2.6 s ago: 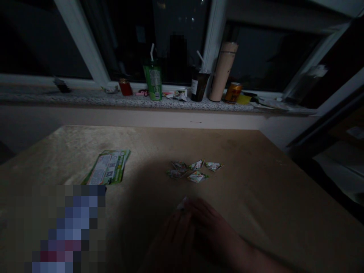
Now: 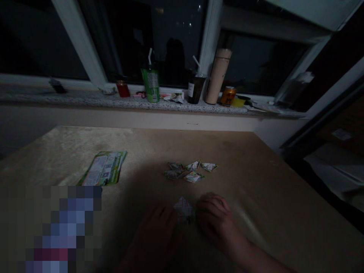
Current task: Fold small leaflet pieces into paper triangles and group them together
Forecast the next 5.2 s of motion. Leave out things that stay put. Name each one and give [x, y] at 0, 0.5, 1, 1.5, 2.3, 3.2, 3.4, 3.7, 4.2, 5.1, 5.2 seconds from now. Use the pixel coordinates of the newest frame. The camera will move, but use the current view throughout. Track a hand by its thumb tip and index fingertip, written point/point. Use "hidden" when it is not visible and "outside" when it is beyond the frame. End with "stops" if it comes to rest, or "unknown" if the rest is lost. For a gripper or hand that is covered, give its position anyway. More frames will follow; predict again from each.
left hand: [177, 228]/[179, 219] [173, 214]/[180, 198] [175, 214]/[180, 199] [176, 217]/[181, 202] [170, 216]/[183, 217] [185, 259]/[197, 221] [185, 261]/[197, 222] [183, 250]/[196, 221] [184, 252]/[198, 226] [190, 254]/[197, 216] [190, 256]/[197, 217]
right hand: [199, 219]/[195, 219] [198, 217]/[193, 205] [197, 215]/[194, 215] [198, 217]/[199, 215] [205, 211]/[197, 213] [198, 217]/[192, 214] [200, 218]/[195, 214] [202, 217]/[194, 218] [202, 218]/[194, 220] [199, 209]/[199, 211] [201, 210]/[203, 213]

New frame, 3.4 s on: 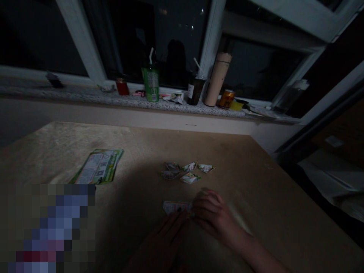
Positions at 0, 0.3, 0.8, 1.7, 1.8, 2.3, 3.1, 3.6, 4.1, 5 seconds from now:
folded printed leaflet piece: [177, 208] [178, 207] [178, 207] [177, 206] [177, 206] [177, 206] [178, 206] [177, 206] [177, 205] [172, 215]
left hand: [178, 263]/[192, 223] [176, 251]/[191, 223] [177, 254]/[193, 227] [183, 256]/[191, 218] [183, 258]/[191, 218] [180, 258]/[192, 216] [182, 259]/[193, 220] [183, 260]/[192, 220] [183, 260]/[193, 219] [162, 223]/[175, 205]
right hand: [194, 219]/[189, 215] [197, 218]/[189, 219] [197, 219]/[189, 221] [194, 210]/[194, 212] [196, 211]/[198, 214] [195, 215]/[195, 213] [197, 212]/[196, 213] [193, 215]/[196, 212] [197, 212]/[196, 211] [170, 221]/[169, 212]

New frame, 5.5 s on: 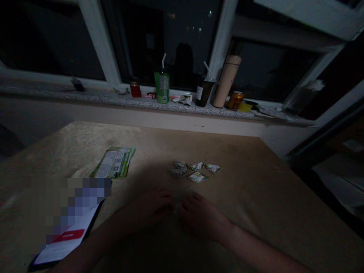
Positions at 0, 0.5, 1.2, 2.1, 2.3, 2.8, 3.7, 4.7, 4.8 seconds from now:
folded printed leaflet piece: [178, 208] [195, 196] [192, 193] [192, 191] [192, 191] [192, 191] [182, 208] [189, 206] [189, 205]
left hand: [168, 210]/[175, 214] [170, 211]/[175, 213] [170, 218]/[178, 211] [172, 217]/[178, 212] [171, 214]/[177, 212] [169, 212]/[177, 207] [171, 213]/[178, 208] [173, 217]/[178, 209] [174, 213]/[179, 209]
right hand: [179, 224]/[180, 214] [175, 224]/[178, 218] [177, 219]/[176, 212] [182, 217]/[178, 215] [181, 215]/[178, 213] [181, 215]/[180, 210] [186, 216]/[183, 213] [199, 190]/[196, 187] [202, 193]/[196, 188]

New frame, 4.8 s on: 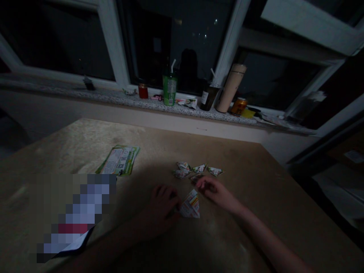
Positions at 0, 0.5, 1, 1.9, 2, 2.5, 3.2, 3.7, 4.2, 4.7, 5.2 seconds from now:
folded printed leaflet piece: [191, 206] [189, 206] [189, 209] [188, 216] [188, 217] [189, 216] [189, 213] [190, 217] stops
left hand: [176, 213]/[180, 209] [175, 208]/[182, 199] [175, 210]/[181, 202] [178, 210]/[185, 210] [177, 209]/[186, 208] [177, 222]/[188, 217] [190, 247]/[190, 220] [192, 251]/[190, 219] [191, 252]/[190, 213] [181, 230]/[186, 210] [175, 219]/[181, 213]
right hand: [203, 194]/[198, 189] [199, 196]/[190, 192] [203, 204]/[193, 195] [200, 212]/[194, 215] [199, 214]/[192, 215] [198, 222]/[189, 220] [197, 230]/[188, 219] [196, 229]/[188, 210] [201, 221]/[195, 209] [204, 218]/[200, 212] [205, 216]/[198, 212]

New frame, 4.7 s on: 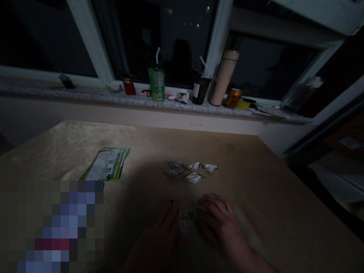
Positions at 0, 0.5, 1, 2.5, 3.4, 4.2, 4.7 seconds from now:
folded printed leaflet piece: [187, 219] [185, 219] [186, 208] [180, 203] [178, 203] [179, 203] [180, 205]
left hand: [176, 234]/[182, 211] [170, 222]/[176, 215] [169, 210]/[175, 213] [183, 256]/[193, 214] [185, 255]/[193, 215] [187, 249]/[194, 214] [165, 209]/[161, 207]
right hand: [200, 220]/[195, 214] [200, 218]/[193, 214] [199, 209]/[200, 213] [200, 220]/[193, 213] [198, 218]/[190, 208] [196, 224]/[187, 211] [196, 226]/[187, 214]

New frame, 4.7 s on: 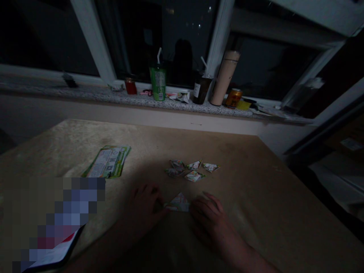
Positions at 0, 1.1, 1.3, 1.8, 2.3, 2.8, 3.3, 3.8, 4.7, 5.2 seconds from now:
left hand: [164, 207]/[161, 205] [161, 233]/[177, 216] [166, 236]/[185, 214] [177, 241]/[189, 214] [173, 252]/[193, 215] [181, 260]/[189, 220] [165, 248]/[187, 224] [169, 248]/[185, 221] [172, 249]/[184, 222] [172, 227]/[181, 214]
right hand: [195, 224]/[186, 212] [193, 224]/[184, 212] [191, 226]/[185, 211] [191, 225]/[186, 214] [197, 224]/[185, 211] [200, 218]/[189, 210] [199, 218]/[189, 210] [188, 236]/[178, 213] [188, 237]/[178, 213] [190, 234]/[178, 213]

